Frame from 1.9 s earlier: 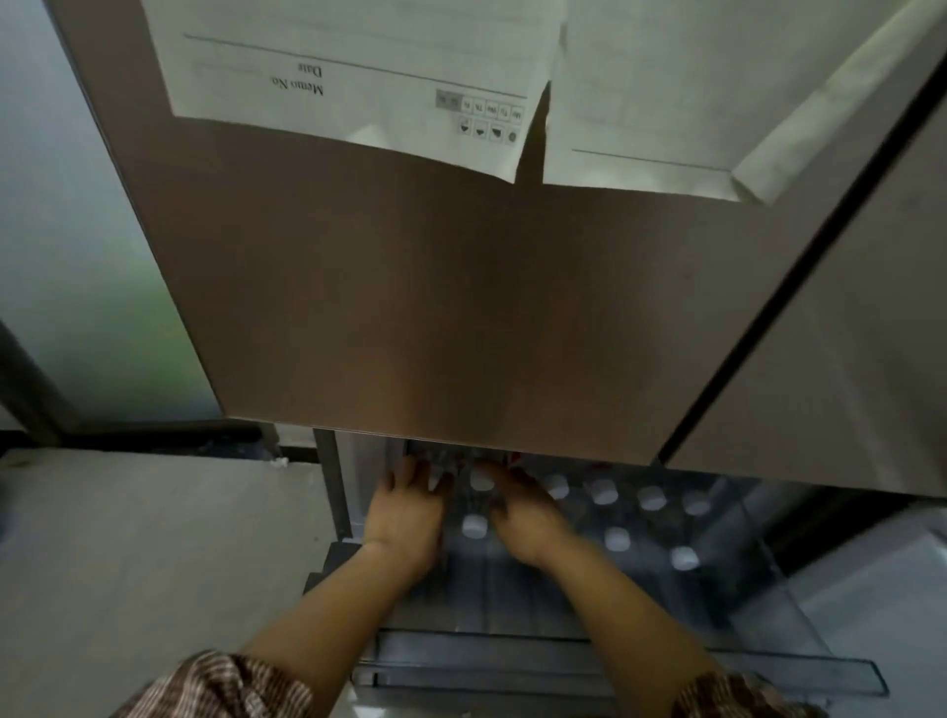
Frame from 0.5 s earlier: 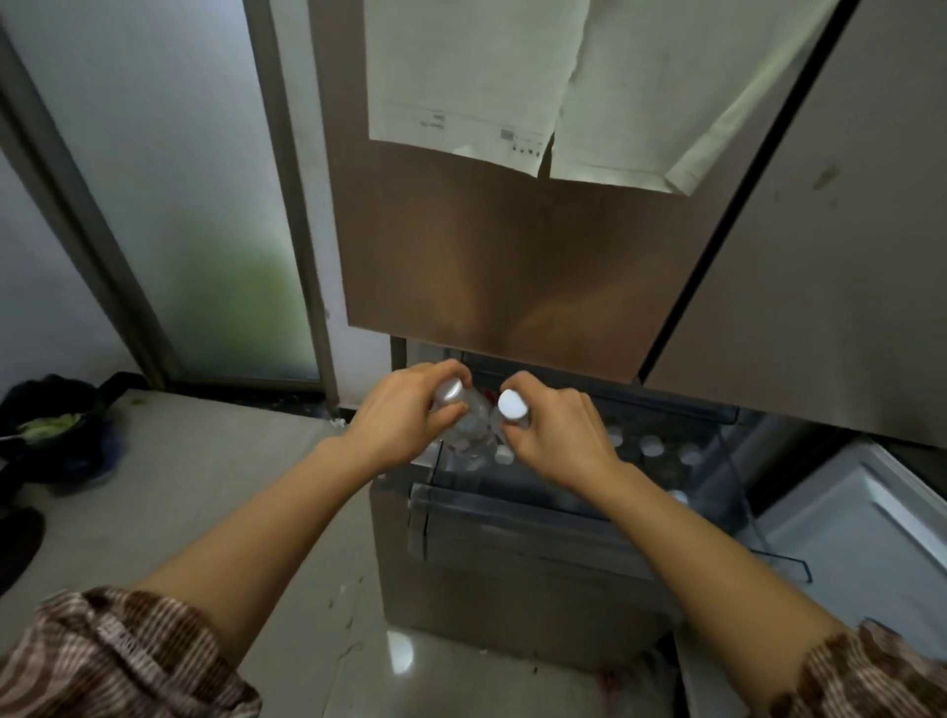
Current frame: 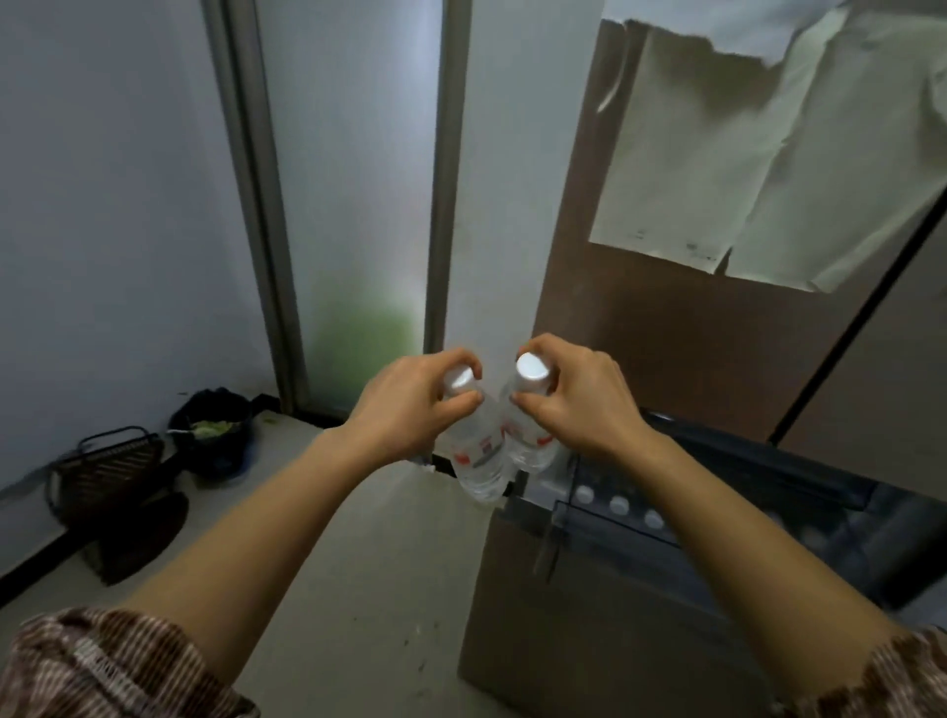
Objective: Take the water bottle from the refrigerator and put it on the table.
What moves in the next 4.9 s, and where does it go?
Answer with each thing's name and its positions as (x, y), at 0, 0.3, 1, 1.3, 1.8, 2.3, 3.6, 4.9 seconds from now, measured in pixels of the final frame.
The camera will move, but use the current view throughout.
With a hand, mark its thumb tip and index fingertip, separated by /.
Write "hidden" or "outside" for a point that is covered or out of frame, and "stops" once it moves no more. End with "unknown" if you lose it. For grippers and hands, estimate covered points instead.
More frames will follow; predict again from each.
clear water bottle with red label: (476, 444) (161, 550) outside hidden hidden hidden hidden hidden
clear water bottle with red label: (528, 420) (259, 526) outside outside hidden hidden hidden hidden
left hand: (484, 389)/(480, 374) (174, 479)/(172, 457) outside unknown
right hand: (513, 388)/(516, 362) (227, 480)/(267, 450) outside outside unknown

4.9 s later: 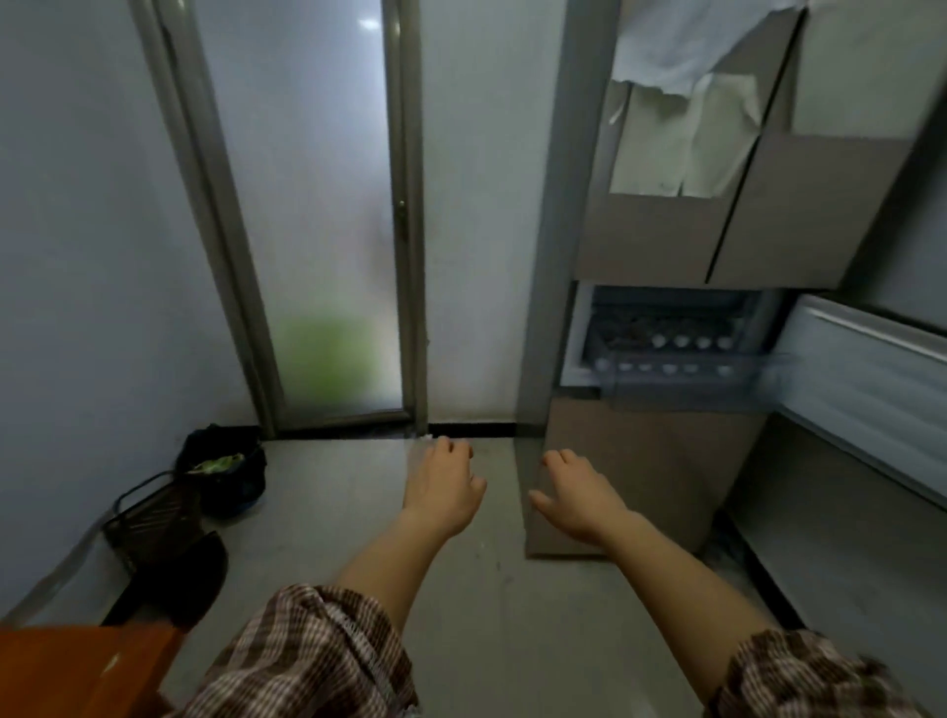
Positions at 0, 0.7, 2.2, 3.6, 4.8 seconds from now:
clear water bottle with red label: hidden hidden (648, 336) (566, 368) outside
clear water bottle with red label: hidden hidden (678, 330) (608, 354) outside
left hand: (480, 469)/(468, 446) (660, 345)/(652, 336) (649, 333)/(658, 336) (548, 346)/(547, 368) outside
right hand: (527, 489)/(542, 458) (693, 356)/(705, 344) (664, 337)/(666, 341) (584, 318)/(580, 317) outside

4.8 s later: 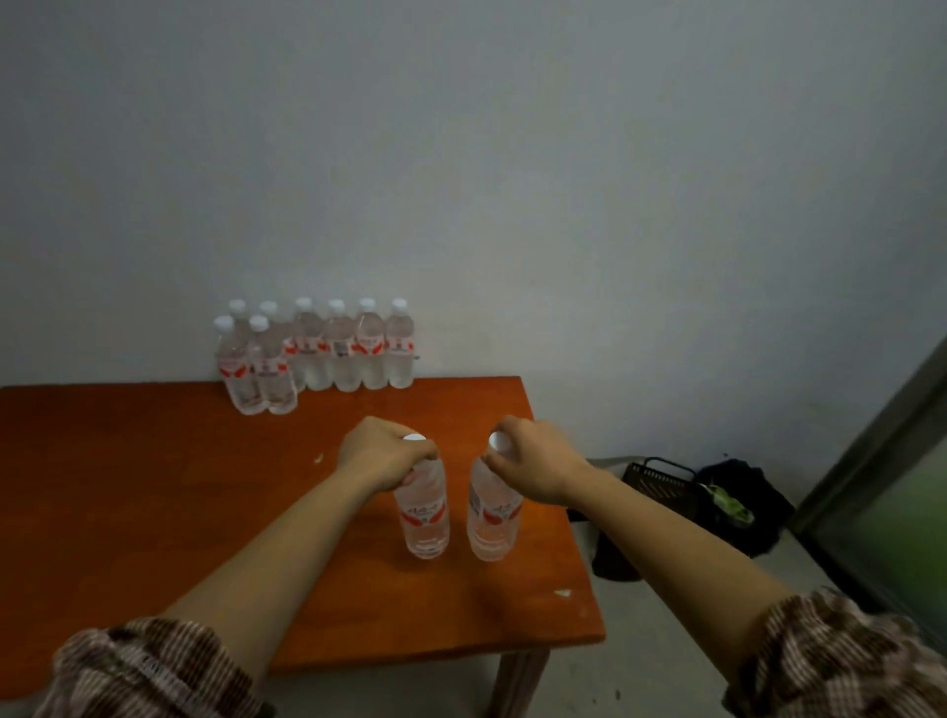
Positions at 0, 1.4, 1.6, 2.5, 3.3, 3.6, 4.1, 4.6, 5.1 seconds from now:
clear water bottle with red label: (422, 503) (306, 368) stops
clear water bottle with red label: (494, 502) (339, 372) (338, 373) (338, 364) stops
left hand: (438, 449)/(432, 457) (309, 317)/(303, 331) (305, 317)/(300, 332) (343, 348)/(339, 343) outside unknown
right hand: (483, 446)/(498, 438) (317, 320)/(326, 324) (317, 319)/(326, 321) (369, 366)/(391, 354) outside unknown

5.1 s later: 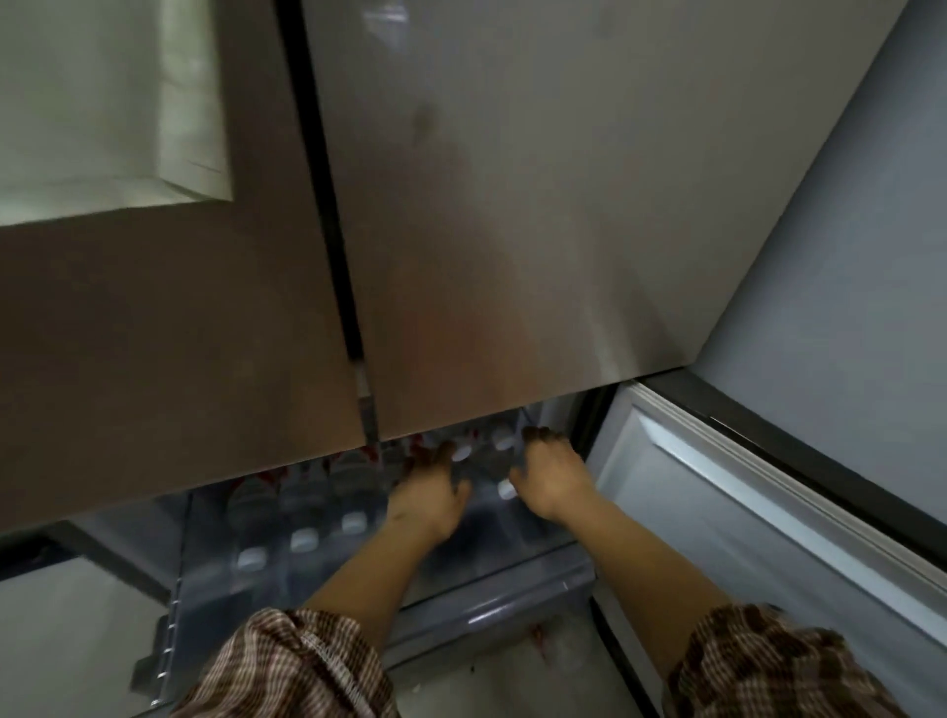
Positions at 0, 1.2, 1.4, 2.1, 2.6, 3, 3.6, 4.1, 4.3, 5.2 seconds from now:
clear water bottle with red label: (451, 443) (394, 472) (372, 510) hidden hidden hidden hidden hidden hidden hidden
clear water bottle with red label: (499, 431) (481, 447) (465, 473) hidden hidden hidden hidden hidden hidden hidden
left hand: (465, 478)/(457, 440) (393, 488)/(394, 483) (348, 537)/(352, 527) unknown
right hand: (516, 468)/(525, 438) (470, 459)/(473, 460) (471, 480)/(480, 488) unknown

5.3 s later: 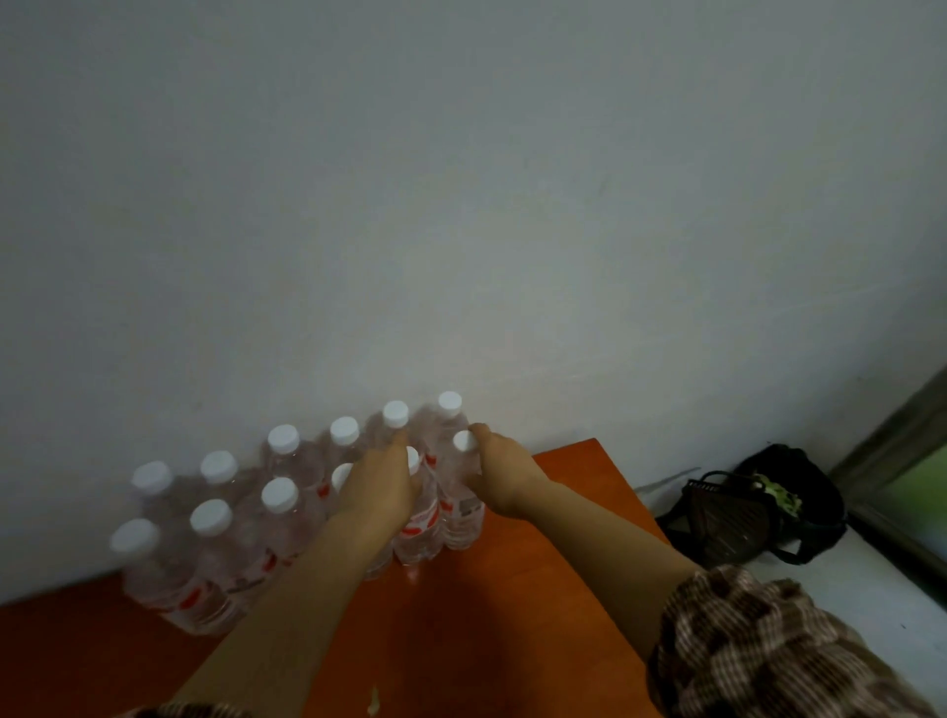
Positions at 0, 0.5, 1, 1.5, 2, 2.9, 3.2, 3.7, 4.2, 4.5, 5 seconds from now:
left hand: (410, 461)/(411, 432) (572, 532)/(564, 490) outside unknown
right hand: (469, 472)/(470, 433) (628, 563)/(634, 501) outside unknown

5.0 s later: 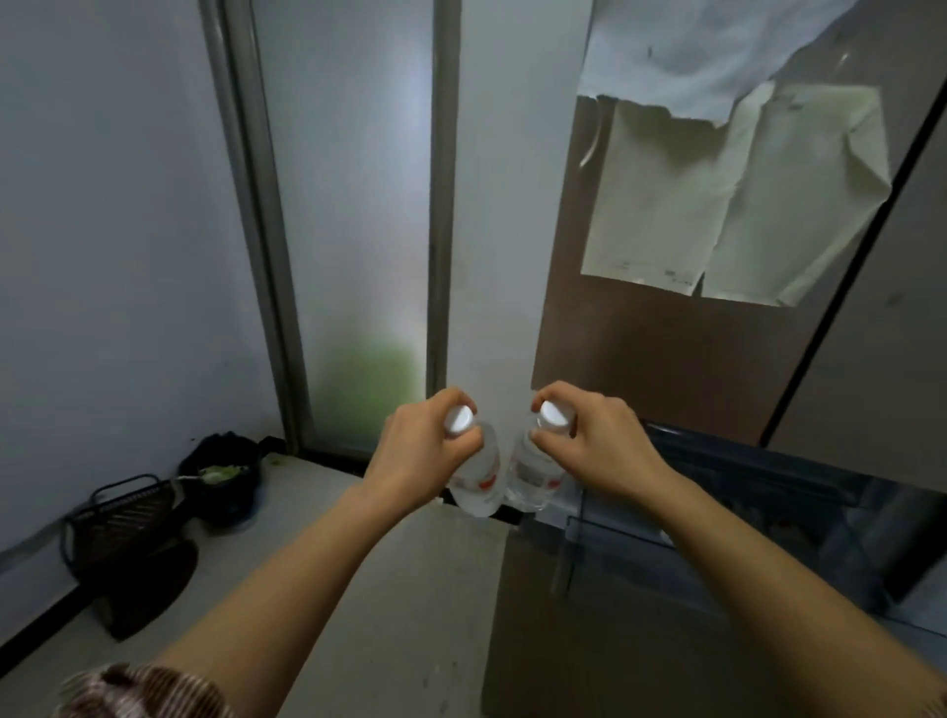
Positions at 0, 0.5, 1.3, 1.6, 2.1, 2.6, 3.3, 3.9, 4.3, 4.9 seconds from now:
clear water bottle with red label: (473, 465) outside hidden hidden hidden hidden hidden hidden hidden hidden
clear water bottle with red label: (537, 463) outside outside hidden hidden hidden hidden hidden hidden hidden
left hand: (479, 423)/(474, 412) outside unknown
right hand: (534, 429)/(530, 410) outside outside unknown

